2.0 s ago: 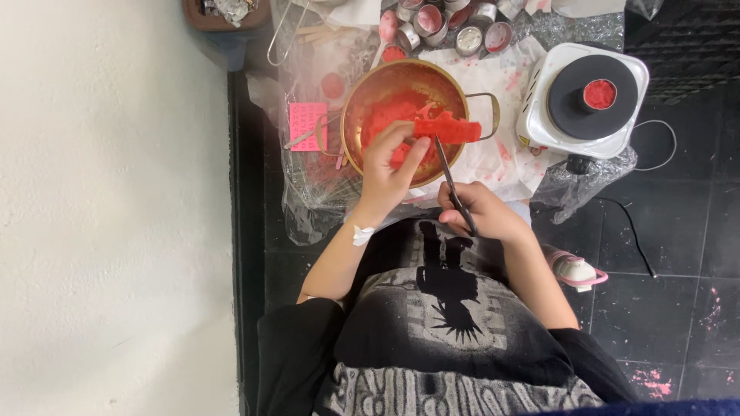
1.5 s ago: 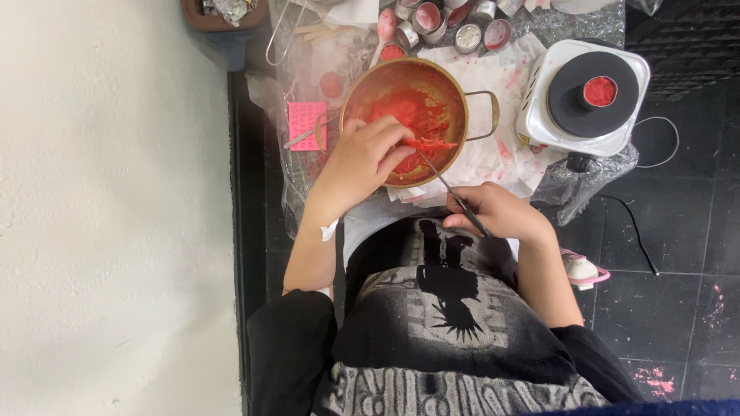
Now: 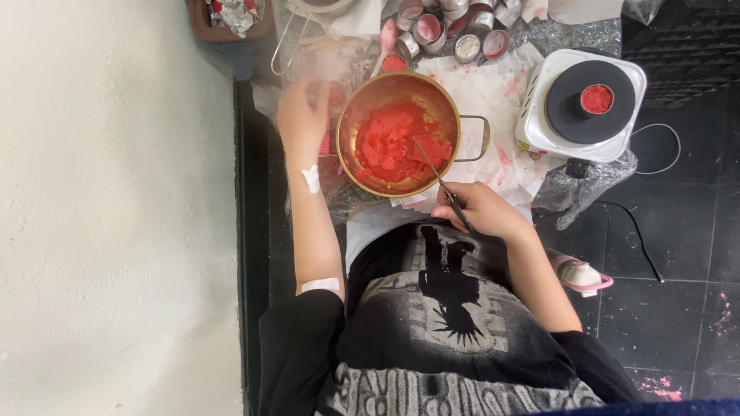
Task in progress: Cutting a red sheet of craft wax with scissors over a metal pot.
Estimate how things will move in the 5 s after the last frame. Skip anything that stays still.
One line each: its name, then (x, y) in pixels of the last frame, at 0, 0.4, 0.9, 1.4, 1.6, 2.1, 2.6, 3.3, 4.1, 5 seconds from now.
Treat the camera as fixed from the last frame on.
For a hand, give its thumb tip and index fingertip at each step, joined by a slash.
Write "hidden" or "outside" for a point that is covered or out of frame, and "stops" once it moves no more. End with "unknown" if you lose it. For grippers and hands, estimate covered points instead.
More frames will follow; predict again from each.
black-handled scissors: (445, 190) (448, 187) (463, 175) (469, 136) (475, 134) (469, 138) (466, 137) (443, 188) (434, 192) (426, 203)
red wax sheet: (431, 150) (431, 150) (428, 141) (415, 146) (421, 135) (421, 127) (402, 122) (393, 125) (399, 129) (417, 126)
left hand: (327, 81)/(321, 77) (329, 81)/(327, 80) (420, 147)/(419, 134) (412, 162)/(414, 157) (413, 147)/(394, 108) (413, 146)/(412, 129) (395, 138)/(395, 125) (386, 138)/(381, 128) (396, 140)/(393, 119) (401, 134)/(396, 119)
right hand: (432, 213)/(452, 211) (434, 210)/(454, 210) (446, 195)/(455, 196) (443, 151)/(440, 154) (444, 147)/(443, 150) (441, 155)/(438, 139) (436, 153)/(434, 153) (430, 210)/(431, 206) (425, 216)/(433, 215) (419, 234)/(433, 227)

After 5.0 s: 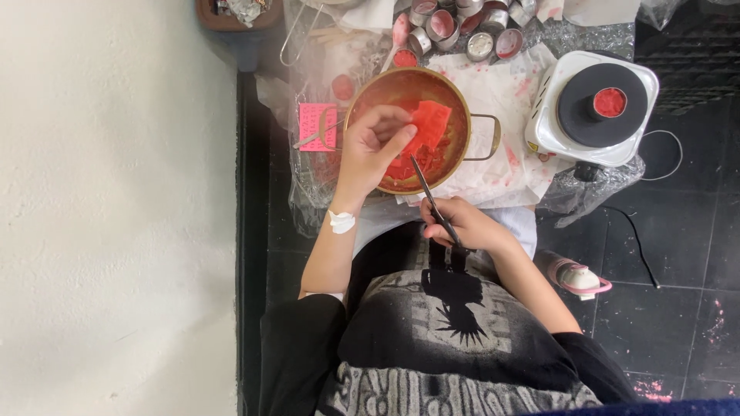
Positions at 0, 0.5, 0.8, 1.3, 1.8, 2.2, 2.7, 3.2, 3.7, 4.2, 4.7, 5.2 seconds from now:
black-handled scissors: (432, 203) (437, 202) (435, 199) (436, 200) (437, 201) (442, 194) (445, 195) (447, 196) stops
red wax sheet: (428, 125) (438, 125) (440, 128) (440, 143) (441, 153) (456, 135) (455, 148) (411, 170) stops
left hand: (410, 132)/(406, 118) (414, 152)/(418, 113) (404, 136)/(416, 112) (406, 141)/(424, 124) (410, 145)/(429, 130) (428, 156)/(409, 130) (422, 146)/(423, 128) (420, 148)/(426, 122) (424, 150)/(422, 137) (417, 152)/(422, 142) stops
right hand: (424, 234)/(439, 228) (427, 226)/(444, 223) (425, 225)/(442, 221) (428, 228)/(445, 223) (426, 227)/(444, 223) (427, 218)/(446, 213) (431, 222)/(448, 217) (434, 221)/(453, 219) (439, 227)/(451, 223) (449, 231)/(457, 226) (460, 233)/(457, 230) (445, 232)/(454, 228)

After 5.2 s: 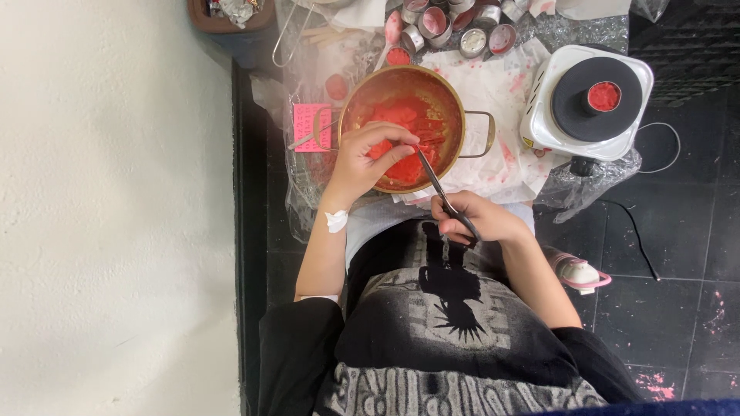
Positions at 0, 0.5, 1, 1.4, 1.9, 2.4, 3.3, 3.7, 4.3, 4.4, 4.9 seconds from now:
black-handled scissors: (444, 198) (450, 188) (459, 149) (460, 150) (463, 157) (435, 180) stops
red wax sheet: (401, 169) (401, 169) (401, 169) (401, 169) (406, 166) (409, 127) (414, 140) (407, 141) (389, 139) (391, 134) (392, 118)
left hand: (411, 149)/(411, 139) (394, 138)/(393, 126) (345, 87)/(340, 83) (377, 120)/(378, 110) (397, 148)/(397, 136) (389, 130)/(393, 122) (401, 133)/(400, 128) (393, 127)/(392, 125) (353, 98)/(384, 97) (346, 104)/(386, 106) (396, 135)/(398, 127)
right hand: (442, 229)/(452, 224) (448, 215)/(445, 211) (435, 164)/(429, 159) (437, 164)/(432, 162) (443, 171)/(433, 161) (424, 211)/(422, 198) (430, 202)/(431, 204) (424, 205)/(435, 206) (422, 210)/(437, 211) (423, 207)/(438, 207) (420, 204)/(439, 208)

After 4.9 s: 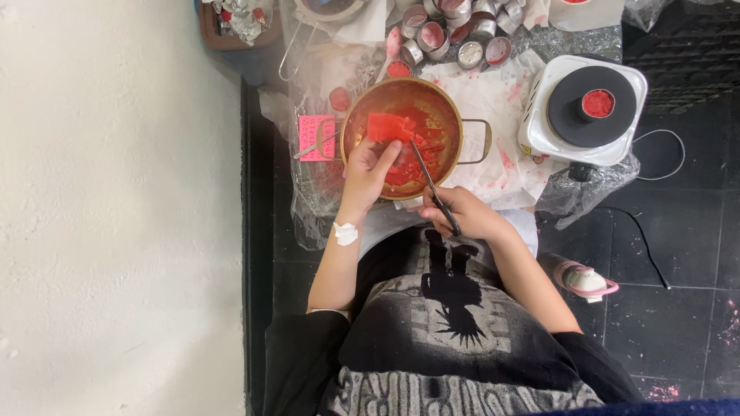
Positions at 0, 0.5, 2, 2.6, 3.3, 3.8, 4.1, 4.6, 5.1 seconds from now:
black-handled scissors: (434, 193) (435, 196) (428, 204) (438, 196) (439, 195) (443, 188) (443, 185) (451, 178) (447, 188)
red wax sheet: (391, 128) (393, 122) (417, 148) (433, 142) (420, 154) (427, 147) (427, 147) (427, 144) (406, 117)
left hand: (396, 145)/(399, 137) (395, 143)/(397, 146) (402, 146)/(403, 144) (407, 153)/(402, 140) (400, 151)/(398, 137) (345, 109)/(338, 102) (337, 96)/(331, 90) (421, 157)/(425, 134) (397, 123)/(381, 107)
right hand: (421, 211)/(440, 215) (424, 220)/(442, 218) (423, 232)/(441, 225) (431, 222)/(445, 217) (429, 221)/(447, 217) (429, 208)/(447, 209) (429, 206)/(445, 208) (434, 196)/(443, 198) (436, 216)/(441, 208)

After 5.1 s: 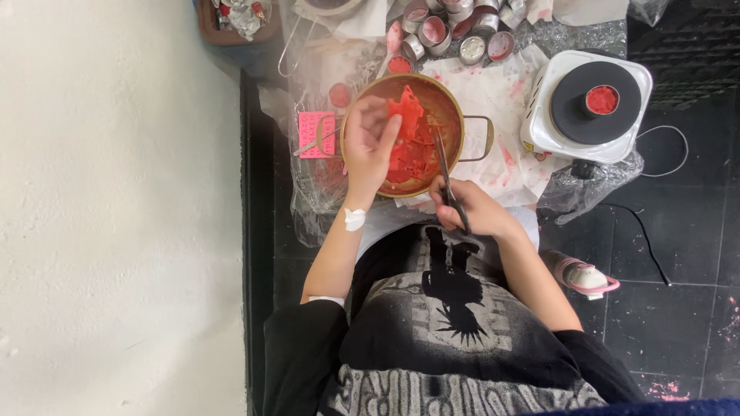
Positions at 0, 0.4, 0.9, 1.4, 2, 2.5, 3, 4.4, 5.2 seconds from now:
black-handled scissors: (447, 185) (440, 186) (444, 186) (445, 185) (445, 186) (444, 187) (442, 187) (441, 197) (436, 202)
red wax sheet: (406, 113) (411, 122) (422, 127) (424, 134) (424, 137) (424, 139) (417, 138) (400, 142) (399, 132)
left hand: (397, 119)/(381, 103) (410, 134)/(394, 140) (419, 141)/(399, 147) (425, 147)/(411, 124) (423, 149)/(421, 130) (421, 148)/(423, 138) (414, 142)/(413, 128) (409, 141)/(411, 131) (421, 141)/(413, 108)
right hand: (436, 213)/(442, 205) (428, 211)/(435, 207) (437, 212)/(439, 207) (438, 211)/(439, 205) (430, 210)/(445, 207) (431, 212)/(443, 207) (428, 211)/(448, 209) (432, 223)/(449, 219) (427, 230)/(444, 225)

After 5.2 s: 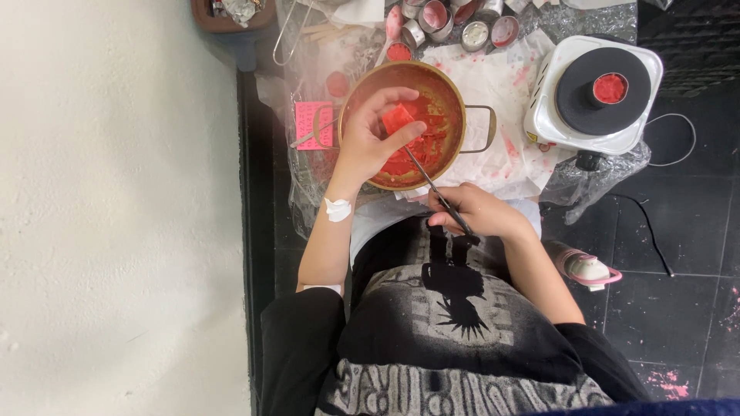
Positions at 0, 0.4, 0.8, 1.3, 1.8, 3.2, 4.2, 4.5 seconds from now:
black-handled scissors: (437, 193) (444, 192) (445, 189) (447, 193) (448, 192) (453, 166) (476, 138) (484, 131)
red wax sheet: (399, 121) (418, 119) (427, 117) (422, 130) (423, 134) (421, 127) (432, 134) (435, 140)
left hand: (422, 131)/(414, 96) (407, 113)/(405, 92) (425, 145)/(413, 120) (410, 152)/(416, 125) (408, 153)/(417, 128) (331, 76)/(326, 68) (415, 147)/(415, 141) (418, 153)/(421, 138)
right hand: (428, 222)/(446, 217) (436, 220)/(451, 213) (434, 217)/(453, 210) (444, 224)/(460, 215) (440, 220)/(458, 216) (438, 182)/(432, 183) (452, 147)/(447, 138) (453, 141)/(452, 144)

